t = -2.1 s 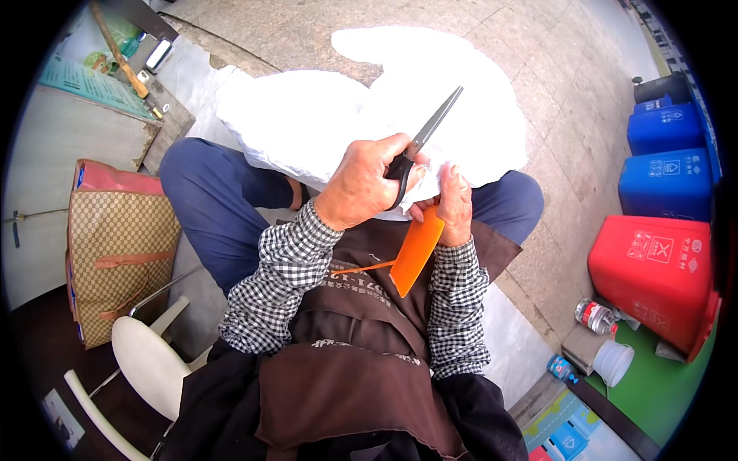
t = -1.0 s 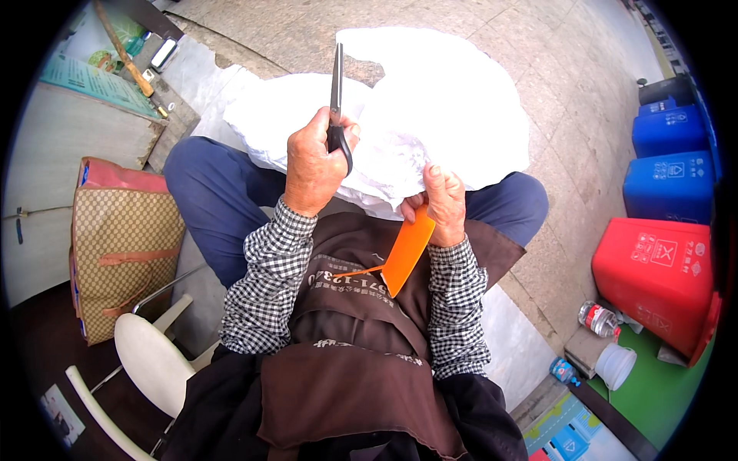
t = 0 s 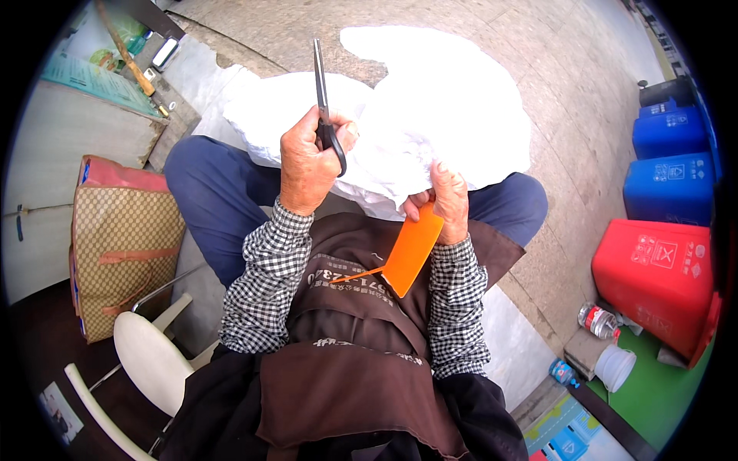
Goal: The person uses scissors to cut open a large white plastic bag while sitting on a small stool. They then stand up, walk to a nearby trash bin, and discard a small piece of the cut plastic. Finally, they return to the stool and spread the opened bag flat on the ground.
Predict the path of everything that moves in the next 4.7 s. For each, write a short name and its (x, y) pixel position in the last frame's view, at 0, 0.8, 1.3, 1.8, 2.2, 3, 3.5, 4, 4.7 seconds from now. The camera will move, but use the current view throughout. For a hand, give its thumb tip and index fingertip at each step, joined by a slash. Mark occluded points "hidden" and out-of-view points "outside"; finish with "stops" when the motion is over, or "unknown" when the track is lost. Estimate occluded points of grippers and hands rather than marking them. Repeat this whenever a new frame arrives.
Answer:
black-handled scissors: (324, 115) (405, 211) (406, 208) (366, 179) (330, 131) (375, 162) (372, 137) (337, 119) (301, 170)
large white plastic bag: (392, 113) (381, 118) (383, 114) (385, 117) (372, 119) (378, 123) (382, 116) (377, 115) (390, 122)
orange zip-tie tag: (413, 250) (387, 266) (396, 252) (402, 253) (408, 255) (423, 251) (428, 259) (407, 255) (403, 296)
left hand: (351, 128)/(351, 125) (386, 212)/(397, 202) (382, 220)/(397, 198) (385, 204)/(392, 184) (350, 144)/(342, 124) (384, 182)/(381, 163) (377, 155)/(378, 135) (347, 143)/(344, 129) (320, 175)/(320, 157)
right hand: (442, 162)/(425, 183) (402, 174)/(400, 195) (414, 167)/(405, 189) (427, 163)/(417, 194) (428, 161)/(423, 195) (434, 159)/(428, 181) (460, 165)/(453, 189) (447, 170)/(445, 196) (399, 208)/(393, 216)

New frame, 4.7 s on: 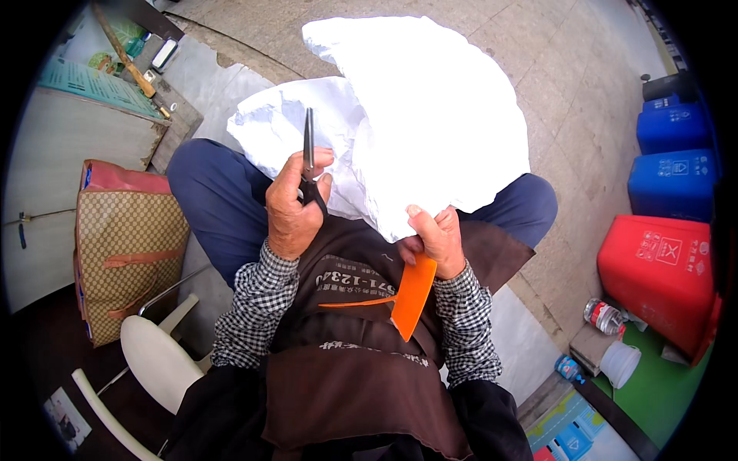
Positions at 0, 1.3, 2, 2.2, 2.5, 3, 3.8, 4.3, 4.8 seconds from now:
black-handled scissors: (308, 171) (330, 114) (331, 129) (322, 104) (318, 92) (341, 91) (339, 225) (346, 243) (346, 243)
large white plastic bag: (398, 121) (383, 116) (395, 115) (389, 114) (387, 115) stops
orange zip-tie tag: (413, 296) (403, 309) (381, 292) (385, 292) (386, 292) (395, 291) (387, 275) stops
left hand: (327, 176)/(327, 158) (372, 121)/(370, 105) (376, 139)/(375, 122) (359, 111)/(360, 100) (352, 100)/(353, 91) (374, 109)/(376, 99) (361, 282)/(351, 224) (352, 281)/(356, 243) (355, 281)/(354, 254)
right hand: (408, 208)/(403, 216) (419, 223)/(418, 253) (391, 200)/(386, 233) (396, 203)/(393, 233) (403, 205)/(402, 232) (426, 208)/(413, 230) (392, 193)/(389, 183) stops

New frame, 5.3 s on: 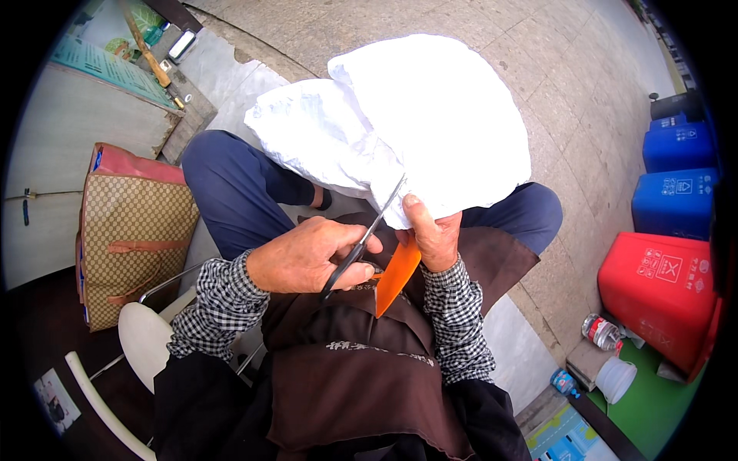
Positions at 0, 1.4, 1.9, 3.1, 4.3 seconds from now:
black-handled scissors: (362, 242) (368, 233) (357, 227) (365, 198) (369, 197)
large white plastic bag: (404, 127) (403, 123) (414, 113) stops
orange zip-tie tag: (398, 273) (400, 277) (386, 270) (409, 263) (406, 263)
left hand: (363, 276)/(374, 252) (369, 253)/(370, 224) (359, 251)/(363, 225) (355, 212)/(364, 186) (366, 214)/(375, 186)
right hand: (408, 197)/(404, 193) (409, 193)/(404, 184) (393, 189)/(386, 173) (408, 173)/(402, 175) (403, 170)/(397, 172)

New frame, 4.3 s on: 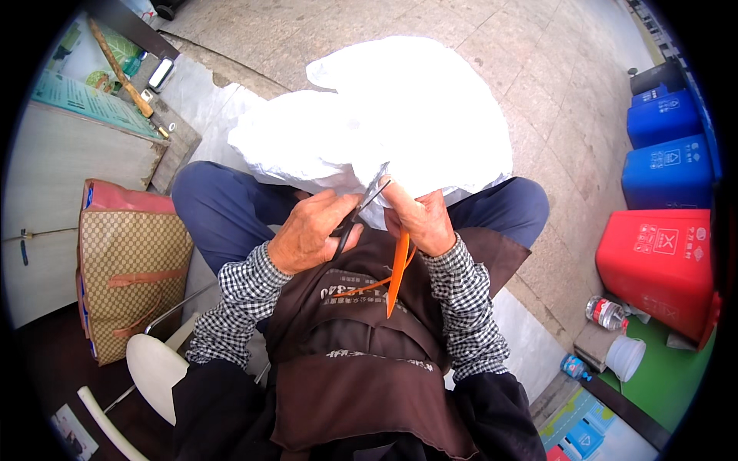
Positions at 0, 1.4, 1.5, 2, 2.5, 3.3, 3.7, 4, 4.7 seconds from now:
black-handled scissors: (355, 212) (338, 208) (339, 209) (355, 222) (344, 234) (360, 212) (335, 170) (343, 130) (308, 155)
large white plastic bag: (387, 121) (382, 127) (384, 128) (373, 129) (385, 117) (392, 120) (390, 120) (383, 118) (381, 123)
orange zip-tie tag: (398, 272) (390, 269) (391, 270) (396, 257) (389, 244) (408, 237) (410, 245) (413, 256) (407, 255)
left hand: (354, 229)/(360, 201) (330, 224)/(332, 206) (331, 223)/(333, 205) (355, 244)/(347, 232) (354, 261)/(344, 251) (365, 249)/(369, 220) (354, 189)/(353, 165) (378, 143)/(361, 143) (346, 157)/(330, 143)
right hand: (385, 183)/(380, 185) (370, 197)/(362, 183) (374, 201)/(362, 189) (378, 192)/(372, 178) (369, 189)/(367, 172) (401, 154)/(396, 150) (399, 160)/(393, 158) (401, 171)/(393, 169) (428, 162)/(409, 182)

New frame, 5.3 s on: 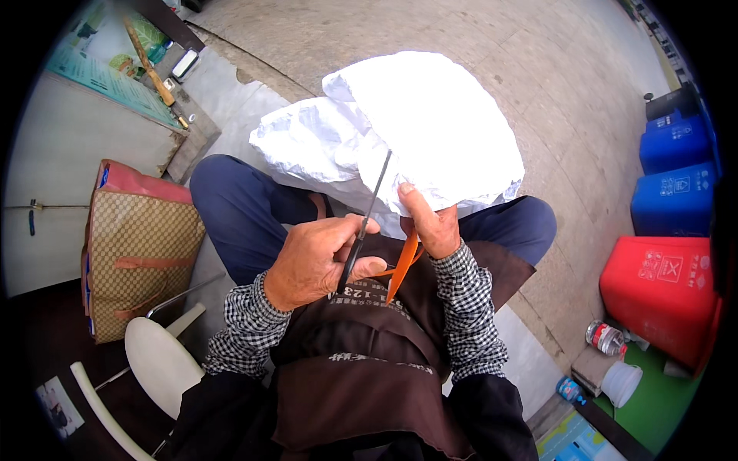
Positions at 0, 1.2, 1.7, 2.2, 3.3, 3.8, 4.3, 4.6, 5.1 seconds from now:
black-handled scissors: (361, 230) (381, 235) (373, 233) (309, 154) (360, 177) (357, 149) (369, 96) (372, 88) (405, 185)
orange zip-tie tag: (402, 264) (404, 265) (395, 269) (402, 270) (417, 265) (445, 262) (486, 202) (485, 198) (420, 266)
left hand: (379, 264)/(364, 228) (390, 266)/(393, 242) (379, 253)/(377, 230) (337, 177)/(326, 151) (357, 201)/(357, 181) (367, 177)/(362, 158) (394, 118)/(375, 110) (400, 111)/(381, 101) (410, 205)/(408, 186)
right hand: (403, 191)/(399, 177) (406, 187)/(401, 184) (389, 194)/(388, 184) (394, 196)/(390, 185) (466, 169)/(443, 183) (493, 157)/(472, 174) (501, 103)/(490, 129) (516, 104)/(499, 121) (436, 178)/(431, 189)

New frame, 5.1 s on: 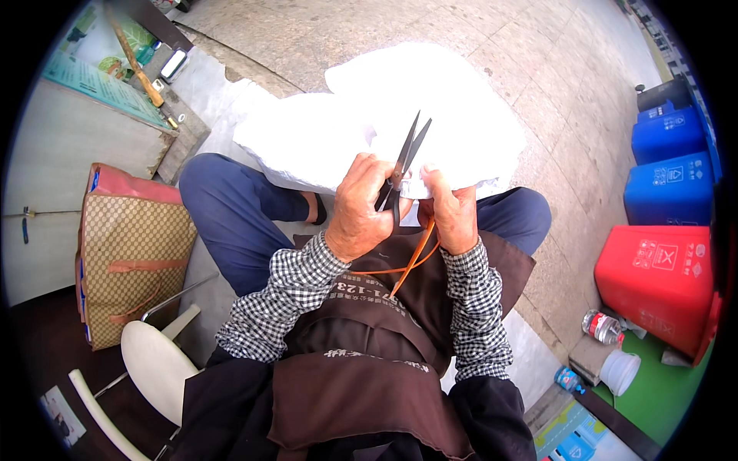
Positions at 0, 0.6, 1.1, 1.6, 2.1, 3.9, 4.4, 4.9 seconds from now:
black-handled scissors: (397, 175) (392, 161) (397, 155) (383, 152) (365, 167) hidden (384, 173) (360, 169)
large white plastic bag: (392, 127) (389, 129) (379, 131) (391, 132) (410, 127) outside (327, 96) (341, 108)
orange zip-tie tag: (414, 257) (433, 267) (433, 272) (448, 272) (390, 267) (447, 234) (454, 234) (455, 236)
left hand: (402, 196)/(400, 176) (417, 182)/(408, 168) (412, 170)/(400, 168) (405, 175)/(396, 173) (379, 189)/(380, 171) unknown
right hand: (428, 168)/(423, 179) (460, 180)/(441, 186) (456, 191)/(428, 187) (483, 177)/(457, 181) (392, 167)/(366, 188) (489, 168)/(477, 189) (495, 175)/(486, 196) (496, 176)/(487, 198)

